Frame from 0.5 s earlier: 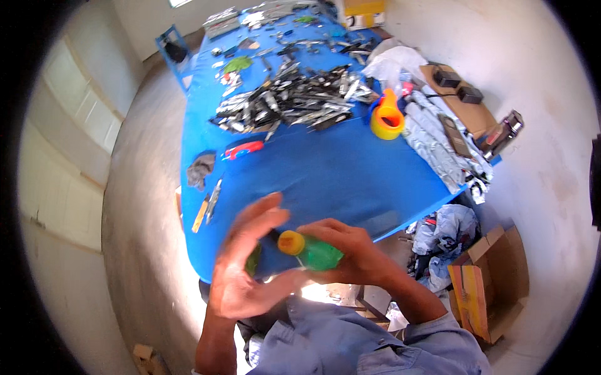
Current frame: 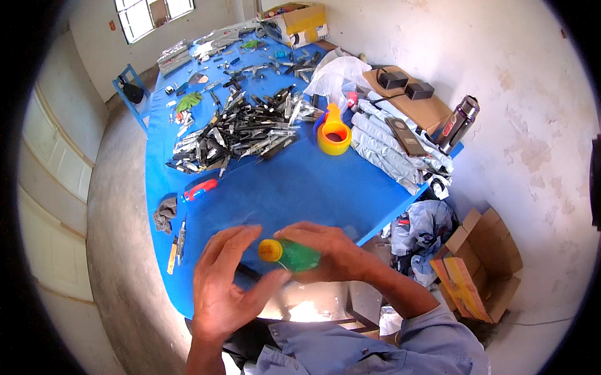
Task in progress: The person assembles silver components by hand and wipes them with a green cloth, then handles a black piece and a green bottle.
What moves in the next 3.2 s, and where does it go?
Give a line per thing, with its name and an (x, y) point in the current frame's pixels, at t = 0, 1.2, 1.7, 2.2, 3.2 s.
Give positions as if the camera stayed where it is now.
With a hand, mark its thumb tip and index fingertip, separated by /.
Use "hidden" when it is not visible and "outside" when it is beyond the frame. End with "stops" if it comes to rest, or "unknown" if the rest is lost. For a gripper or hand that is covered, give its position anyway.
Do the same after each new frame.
green plastic bottle with yellow cap: (295, 255) (352, 88) (339, 96) stops
green cloth: (222, 290) (222, 290) (222, 290) (221, 286) (175, 319)
long black knife-like piece: (249, 273) (249, 273) (249, 273) (249, 273) (203, 303)
left hand: (269, 260)/(261, 240) (171, 316)/(174, 312) (215, 306)/(197, 292) (216, 289)/(208, 284) (171, 323)/(163, 318)
right hand: (293, 275)/(278, 238) (352, 84)/(362, 73) (374, 101)/(383, 94) (264, 268)/(262, 261) (217, 313)/(206, 301)

